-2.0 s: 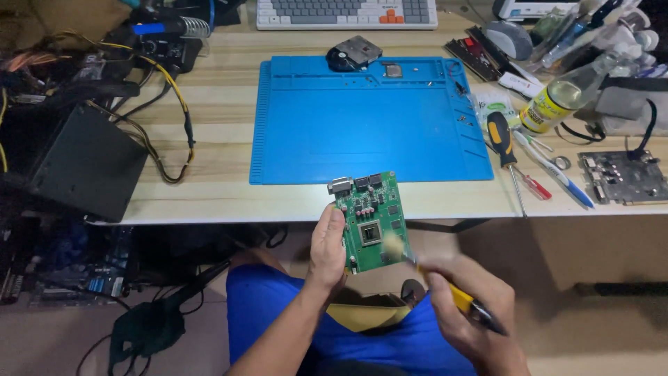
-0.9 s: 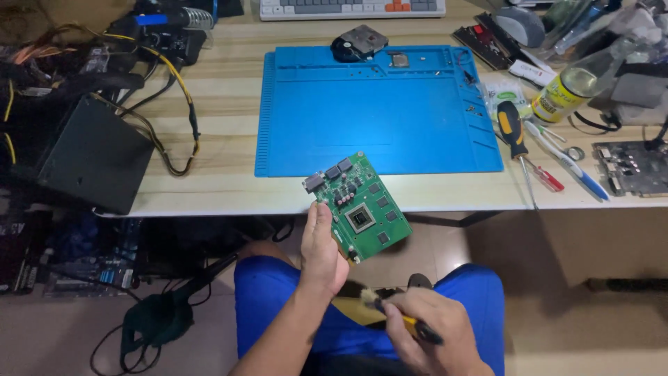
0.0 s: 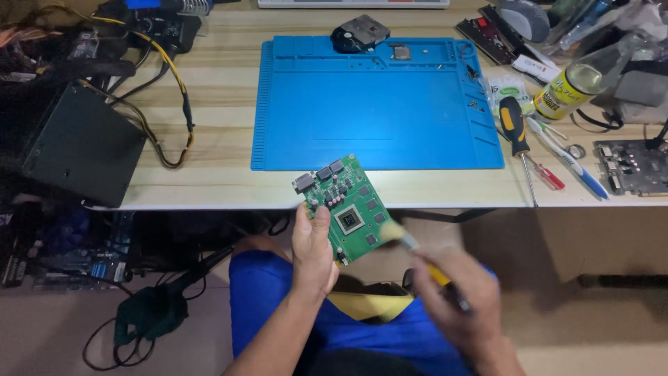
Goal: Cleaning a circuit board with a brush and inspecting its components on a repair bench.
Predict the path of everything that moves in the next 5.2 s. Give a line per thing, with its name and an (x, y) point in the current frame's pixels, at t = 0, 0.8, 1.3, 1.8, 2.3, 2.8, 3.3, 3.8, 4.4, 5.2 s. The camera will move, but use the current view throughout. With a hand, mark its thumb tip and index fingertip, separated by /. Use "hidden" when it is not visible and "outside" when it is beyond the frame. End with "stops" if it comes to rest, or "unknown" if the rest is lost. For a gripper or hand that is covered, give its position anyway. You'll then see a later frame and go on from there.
green circuit board: (348, 210) (356, 222) (355, 225) (361, 228) (361, 227) (361, 224) (362, 226) (360, 226) (367, 236) (374, 243)
yellow-handled paintbrush: (429, 268) (417, 260) (434, 267) (441, 248) (442, 260) (444, 276) (463, 261) (444, 273) (420, 253) (441, 259)
left hand: (320, 206)/(302, 199) (332, 217)/(337, 215) (333, 219)/(338, 220) (337, 222)/(340, 227) (337, 219)/(341, 225) (338, 217)/(342, 218) (336, 219)/(338, 215) (339, 216)/(341, 203) (345, 221)/(348, 224) (357, 230)/(361, 216)
right hand: (416, 268)/(413, 255) (406, 261)/(396, 247) (418, 271)/(412, 253) (426, 244)/(426, 234) (427, 259)/(427, 248) (425, 276)/(424, 266) (448, 256)/(445, 245) (433, 271)/(427, 255) (406, 256)/(401, 239) (423, 261)/(417, 242)

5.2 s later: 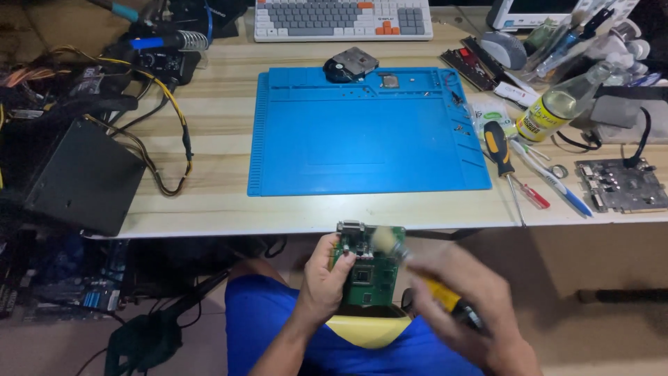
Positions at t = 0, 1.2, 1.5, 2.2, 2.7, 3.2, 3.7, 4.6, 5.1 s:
green circuit board: (367, 265) (379, 260) (373, 262) (374, 273) (371, 274) (371, 273) (362, 256) (364, 279) (358, 265)
yellow-handled paintbrush: (430, 282) (487, 255) (450, 272) (415, 281) (403, 287) (448, 261) (459, 323) (392, 322) (443, 310)
left hand: (350, 253)/(354, 239) (352, 266)/(355, 255) (353, 254)/(353, 234) (358, 257)/(360, 251) (358, 259)/(363, 249) (351, 256)/(356, 246) (339, 244)/(324, 225) (332, 255)/(383, 229) (309, 238)/(376, 216)
right hand: (413, 284)/(406, 266) (466, 242)/(464, 242) (433, 271)/(426, 257) (400, 283)/(391, 263) (391, 279)/(388, 261) (432, 257)/(430, 241) (439, 315)/(432, 325) (374, 341)/(375, 313) (424, 301)/(425, 285)

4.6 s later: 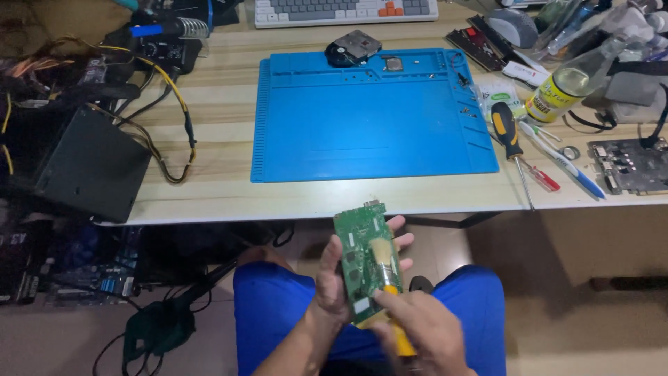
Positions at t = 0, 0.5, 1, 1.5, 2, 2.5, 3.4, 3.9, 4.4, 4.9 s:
green circuit board: (366, 262) (360, 248) (363, 252) (365, 253) (364, 258) (362, 262) (346, 177) (341, 178) (345, 172) (336, 177)
yellow-handled paintbrush: (394, 303) (446, 290) (405, 291) (386, 314) (384, 296) (393, 288) (489, 217) (478, 122) stops
white and blue toothbrush: (562, 160) (562, 160) (562, 160) (562, 160) (562, 160) (562, 160) (562, 160) (562, 160) (562, 160) (579, 162)
left hand: (334, 238)/(386, 212) (311, 222)/(378, 199) (318, 218)/(395, 207) (321, 219)/(398, 216) (318, 227)/(405, 230) (319, 232)/(395, 222) (308, 138)/(370, 143) (306, 137)/(342, 141) (301, 134)/(362, 135) (284, 141)/(355, 140)
right hand: (376, 322)/(377, 294) (426, 282)/(427, 266) (386, 291)/(374, 283) (368, 317)/(353, 308) (373, 293)/(358, 281) (376, 287)/(367, 271) (486, 227)/(481, 212) (472, 135)/(474, 115) (542, 141)/(550, 130) (582, 171)/(576, 166)

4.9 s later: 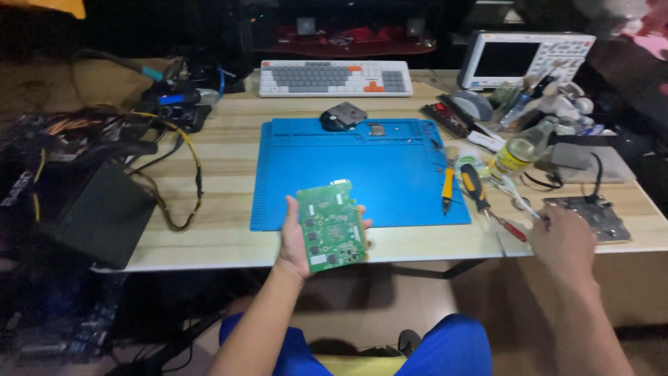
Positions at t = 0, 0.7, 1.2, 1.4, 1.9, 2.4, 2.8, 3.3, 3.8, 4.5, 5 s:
white and blue toothbrush: (539, 216) (366, 242) (351, 250) (354, 270) (353, 249) (371, 276) (385, 273) (385, 271) (368, 283) (389, 273) (400, 272)
left hand: (288, 195)/(349, 194) (305, 196)/(368, 202) (306, 195)/(360, 196) (305, 196)/(365, 204) (297, 197)/(359, 200) (283, 199)/(352, 198) (286, 199)/(351, 196) (285, 200)/(348, 196) (284, 201)/(343, 192) (295, 198)/(357, 199) (303, 200)/(359, 204)
right hand: (542, 224)/(538, 219) (375, 255)/(368, 240) (359, 267)/(351, 252) (363, 288)/(356, 271) (360, 264)/(355, 249) (381, 302)/(373, 275) (391, 291)/(389, 275) (391, 288)/(389, 273) (379, 304)/(370, 282) (397, 290)/(390, 273) (415, 287)/(401, 275)

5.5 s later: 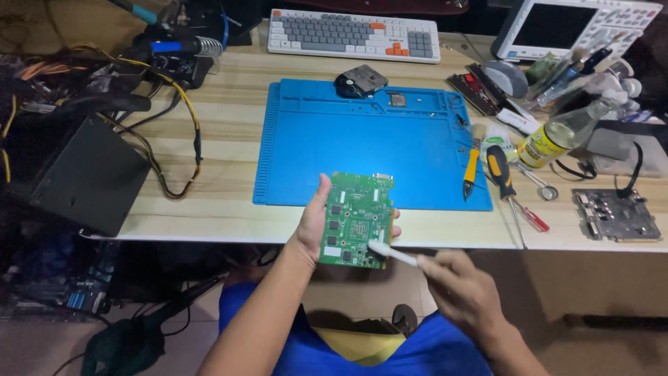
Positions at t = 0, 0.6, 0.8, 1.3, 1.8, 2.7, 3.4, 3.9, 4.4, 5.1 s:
white and blue toothbrush: (417, 262) (408, 243) (379, 257) (407, 244) (355, 219) (394, 209) (382, 213) (405, 211) (419, 214) (409, 238)
left hand: (323, 173)/(390, 195) (323, 174)/(389, 192) (315, 173)/(384, 186) (319, 174)/(389, 191) (316, 177)/(382, 189) (317, 179)/(344, 177) (318, 177)/(376, 186) (316, 179)/(381, 191) (318, 181)/(386, 191) (323, 182)/(390, 194)
right hand: (429, 276)/(420, 258) (418, 261)/(410, 242) (393, 282)/(383, 256) (413, 263)/(411, 244) (363, 241)/(358, 218) (400, 228)/(397, 212) (385, 231)/(381, 212) (413, 232)/(406, 214) (426, 234)/(424, 216) (406, 250)/(410, 228)

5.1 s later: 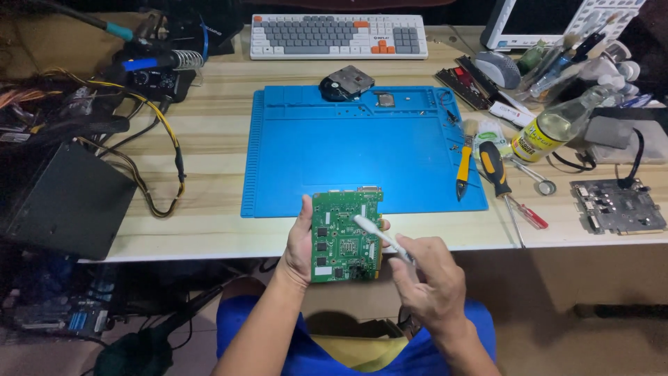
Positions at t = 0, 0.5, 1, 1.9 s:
white and blue toothbrush: (398, 248) (400, 218) (390, 234) (418, 215)
right hand: (396, 260)/(397, 238) (409, 239)/(404, 212) (406, 259)/(387, 225) (428, 235)/(418, 204)

